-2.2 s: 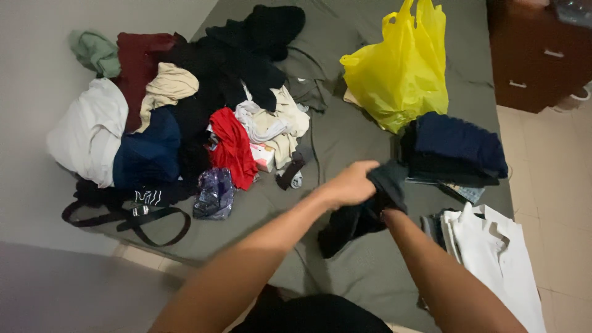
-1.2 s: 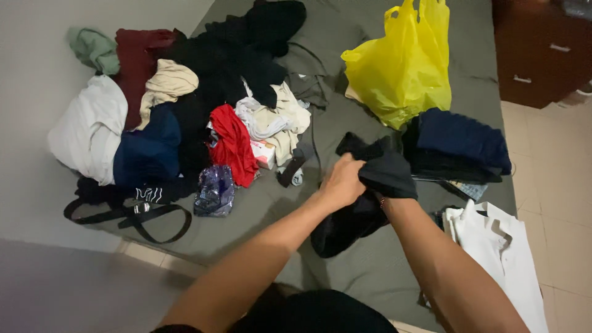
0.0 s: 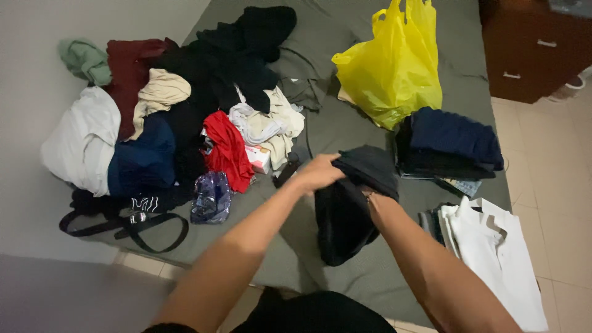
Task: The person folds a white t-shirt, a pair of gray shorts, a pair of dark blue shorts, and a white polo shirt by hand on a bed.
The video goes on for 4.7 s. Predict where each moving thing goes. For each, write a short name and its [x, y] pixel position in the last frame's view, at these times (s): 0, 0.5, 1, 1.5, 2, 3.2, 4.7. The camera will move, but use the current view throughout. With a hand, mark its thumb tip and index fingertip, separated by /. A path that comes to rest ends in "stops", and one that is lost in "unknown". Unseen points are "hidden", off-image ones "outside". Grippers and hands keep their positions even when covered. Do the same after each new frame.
black long-sleeve shirt: [352, 199] [321, 174] [220, 141] [182, 166] [300, 171] [340, 182] [385, 90]
left hand: [346, 173]/[346, 166] [290, 107]/[297, 115] [138, 94]/[133, 95] [124, 78]/[120, 84] [310, 90]/[325, 107] [352, 128]/[354, 124] outside
right hand: [344, 168]/[342, 153] [321, 164]/[309, 147] [431, 142]/[422, 141] [536, 127]/[546, 133] [320, 121]/[326, 117] [362, 141]/[363, 117] outside

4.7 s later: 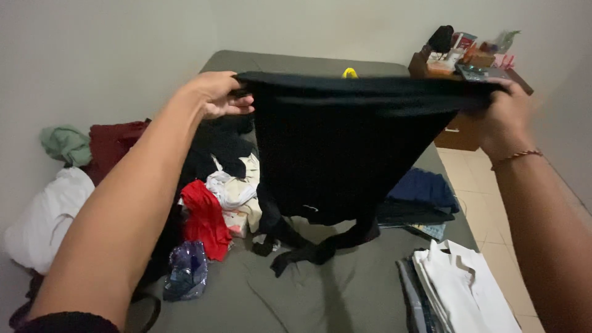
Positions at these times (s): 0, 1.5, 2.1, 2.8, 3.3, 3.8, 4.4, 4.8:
black long-sleeve shirt: [338, 148] [330, 247] [330, 247] [332, 247] [319, 250] [333, 250] [340, 221] [334, 191]
gray and black socks: [265, 246] [247, 224] [201, 207] [208, 215] stops
left hand: [240, 84]/[245, 82] [245, 317]/[247, 318] [246, 289]/[240, 299] [277, 292]/[281, 295] [291, 287]/[300, 278] [325, 263]/[327, 255] [310, 203]/[314, 194] [244, 154]/[250, 152]
right hand: [497, 88]/[495, 78] [263, 247]/[268, 234] [211, 223]/[220, 203] [299, 281]/[300, 269] [298, 288]/[299, 286] [345, 264]/[343, 257] [411, 188]/[400, 173] [467, 129]/[457, 118]

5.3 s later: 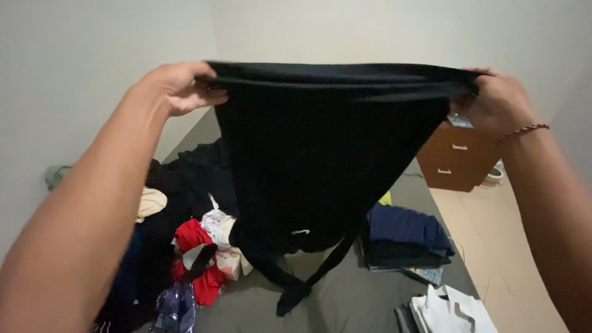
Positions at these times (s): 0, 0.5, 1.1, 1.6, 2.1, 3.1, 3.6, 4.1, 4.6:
black long-sleeve shirt: [319, 157] [316, 174] [279, 223] [276, 224] [308, 212] [314, 145] [302, 292] outside outside
left hand: [213, 75]/[217, 79] [190, 104]/[198, 109] [271, 132]/[273, 131] [247, 214]/[247, 206] [167, 224]/[163, 211] [193, 129]/[193, 122] [198, 327]/[210, 314] outside outside
right hand: [472, 77]/[462, 72] [440, 104]/[437, 99] [280, 155]/[286, 117] [304, 122]/[297, 118] [431, 120]/[422, 114] [473, 150]/[459, 143] outside outside outside

